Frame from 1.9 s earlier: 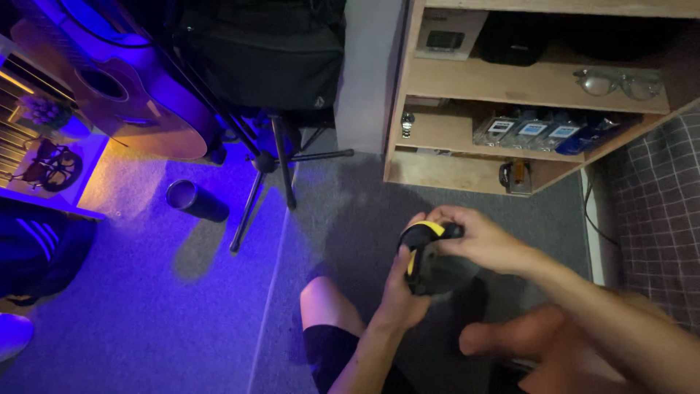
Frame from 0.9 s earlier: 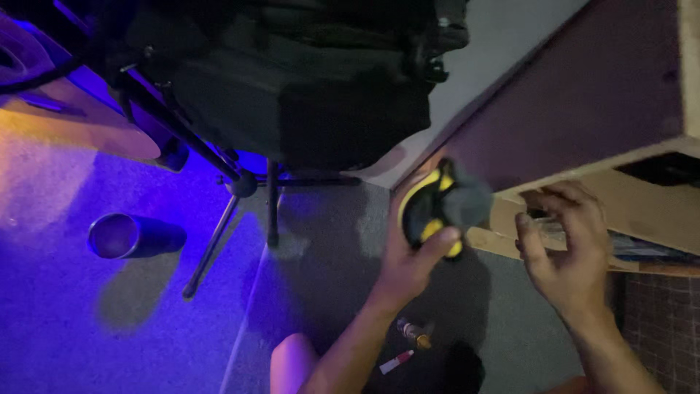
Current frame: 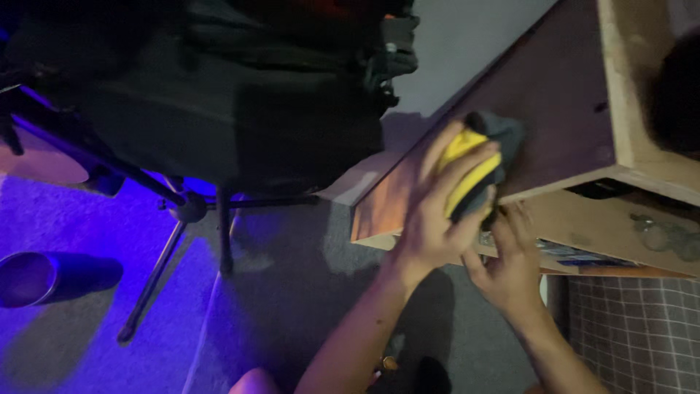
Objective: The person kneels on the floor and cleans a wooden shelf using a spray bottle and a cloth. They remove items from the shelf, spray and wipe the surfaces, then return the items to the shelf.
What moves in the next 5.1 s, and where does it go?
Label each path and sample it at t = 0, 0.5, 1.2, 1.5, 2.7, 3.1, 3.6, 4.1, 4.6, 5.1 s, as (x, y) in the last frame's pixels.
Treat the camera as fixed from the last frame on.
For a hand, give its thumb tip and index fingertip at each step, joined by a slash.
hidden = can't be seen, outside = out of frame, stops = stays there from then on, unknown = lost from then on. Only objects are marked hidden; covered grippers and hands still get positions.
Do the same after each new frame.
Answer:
yellow and black scrubber with gray cloth: (476, 166) (414, 201) (516, 138) (502, 140) (501, 161) (537, 81) (411, 168) (366, 205) (349, 223) (360, 307)
left hand: (488, 196)/(486, 154) (419, 215)/(419, 183) (520, 174)/(520, 124) (504, 172)/(515, 116) (505, 195)/(494, 128) (535, 110)/(539, 52) (419, 179)/(414, 146) (368, 209)/(360, 191) (350, 224)/(346, 214) (364, 309)/(360, 296)
right hand: (460, 239)/(483, 207) (467, 232)/(492, 200) (473, 237)/(494, 206) (471, 232)/(491, 203) (471, 244)/(491, 209) (468, 237)/(492, 202) (469, 235)/(493, 199) (465, 235)/(489, 197) (460, 236)/(486, 198) (471, 247)/(497, 200)

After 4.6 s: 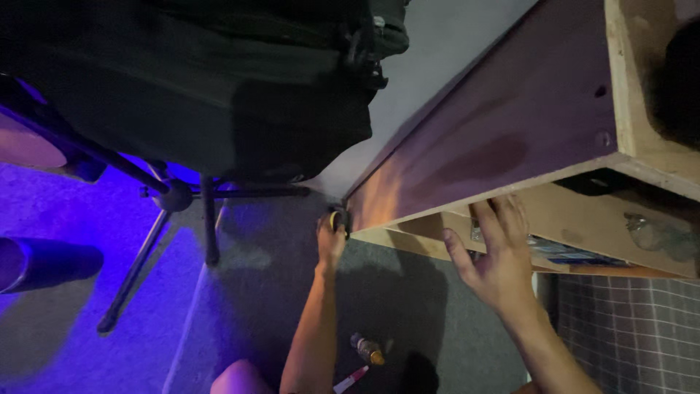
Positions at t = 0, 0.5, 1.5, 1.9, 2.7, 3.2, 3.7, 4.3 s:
yellow and black scrubber with gray cloth: (338, 221) (349, 308) outside outside outside outside (360, 372) outside
left hand: (339, 223)/(335, 212) (351, 308)/(348, 295) outside outside outside (452, 377)/(442, 350) (338, 363)/(338, 334) outside/(353, 357)
right hand: (446, 232)/(472, 194) (457, 244)/(483, 196) outside/(521, 385) outside outside (462, 390)/(430, 339) (366, 367)/(353, 313) (392, 391)/(357, 350)

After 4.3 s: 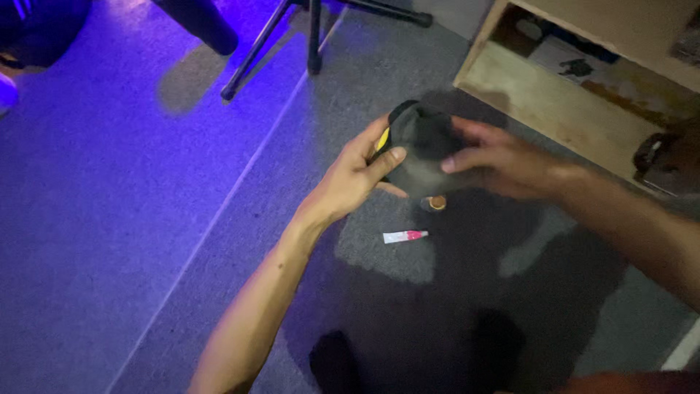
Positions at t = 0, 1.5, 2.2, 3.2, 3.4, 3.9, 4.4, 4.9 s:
yellow and black scrubber with gray cloth: (421, 148) (475, 250) stops
small pink and white tube: (405, 235) (452, 241) (469, 189) (477, 190) (498, 185) (511, 186) (567, 143) (636, 108)
left hand: (404, 150)/(412, 113) (437, 253)/(435, 239) (463, 211)/(469, 182) (468, 221)/(468, 177) (466, 222)/(464, 174) (477, 222)/(473, 173) (484, 223)/(469, 142) (485, 219)/(478, 146)
right hand: (446, 164)/(420, 127) (483, 192)/(478, 173) (506, 200)/(496, 179) (535, 207)/(523, 190) (569, 202)/(556, 183) (580, 209)/(569, 191) (670, 185)/(648, 168) outside

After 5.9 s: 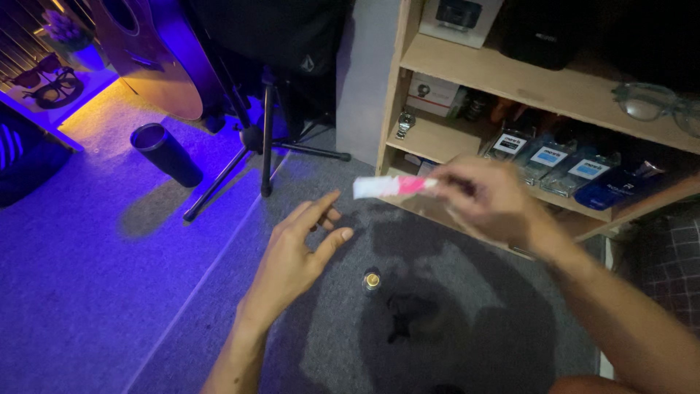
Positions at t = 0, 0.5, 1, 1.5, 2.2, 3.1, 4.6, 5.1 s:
small pink and white tube: (393, 186) (464, 41) (445, 47) (445, 46) (444, 44) (438, 132) (424, 127) (425, 126)
left hand: (350, 236)/(339, 195) (343, 233)/(334, 199) (340, 233)/(332, 202) (338, 236)/(333, 203) (340, 237)/(333, 205) (336, 234)/(328, 204) (328, 236)/(321, 207) (329, 237)/(321, 209)
right hand: (438, 189)/(429, 184) (497, 50)/(500, 44) (469, 52)/(475, 45) (471, 54)/(477, 49) (472, 51)/(475, 45) (448, 147)/(458, 150) (418, 147)/(426, 136) (418, 144)/(425, 134)

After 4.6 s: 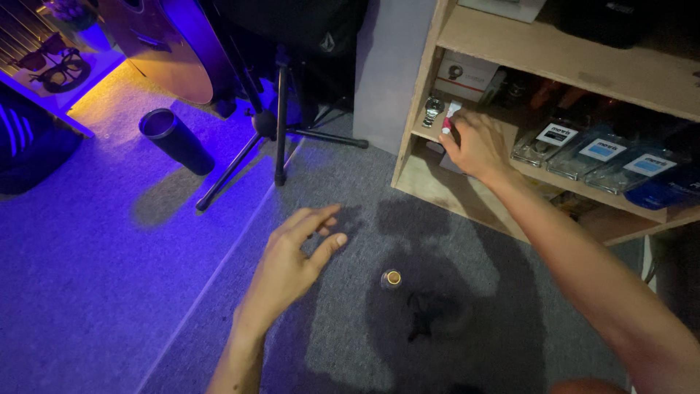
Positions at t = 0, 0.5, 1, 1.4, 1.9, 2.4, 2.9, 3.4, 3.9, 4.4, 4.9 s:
yellow and black scrubber with gray cloth: (432, 313) (432, 313) (432, 313) (432, 313) (432, 313) (432, 313) (432, 313) (432, 313) (432, 313) (427, 317) (434, 329)
left hand: (345, 241)/(337, 208) (346, 242)/(337, 209) (345, 243)/(336, 209) (347, 243)/(339, 210) (347, 243)/(339, 210) (347, 243)/(339, 210) (355, 254)/(348, 221) (360, 291)/(358, 260) (375, 314)/(367, 271) (360, 326)/(357, 289) (351, 323)/(351, 291)
right hand: (442, 137)/(450, 125) (442, 134)/(449, 123) (443, 135)/(449, 120) (439, 136)/(447, 122) (440, 137)/(447, 123) (442, 145)/(448, 123) (411, 248)/(407, 225) (429, 311)/(418, 285) (436, 327)/(416, 296) (441, 326)/(421, 300) (438, 336)/(425, 312)

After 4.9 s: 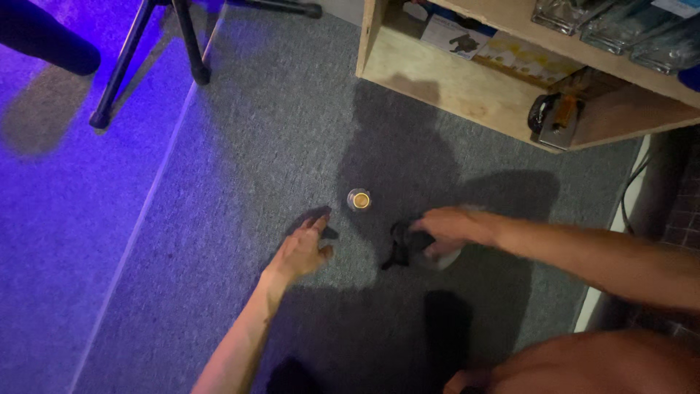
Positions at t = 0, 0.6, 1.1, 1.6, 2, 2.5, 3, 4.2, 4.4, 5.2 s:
black, orange and silver tool: (555, 118) (555, 118) (555, 118) (555, 118) (555, 118) (555, 118) (555, 118) (555, 118) (555, 118) (542, 127)
left hand: (330, 251)/(326, 215) (340, 182)/(350, 156) (331, 183)/(350, 164) (325, 178)/(333, 164) (327, 184)/(333, 165) (251, 191)/(256, 167) (344, 147)/(354, 108) (425, 158)/(443, 136) (414, 184)/(431, 156) (420, 189)/(431, 148)
right hand: (426, 253)/(411, 228) (425, 205)/(411, 172) (464, 236)/(467, 206) (555, 305)/(567, 271) (535, 311)/(542, 275) (503, 251)/(506, 231) (505, 221)/(507, 196) (530, 153)/(517, 163) (543, 144)/(521, 156) (534, 138)/(527, 142)

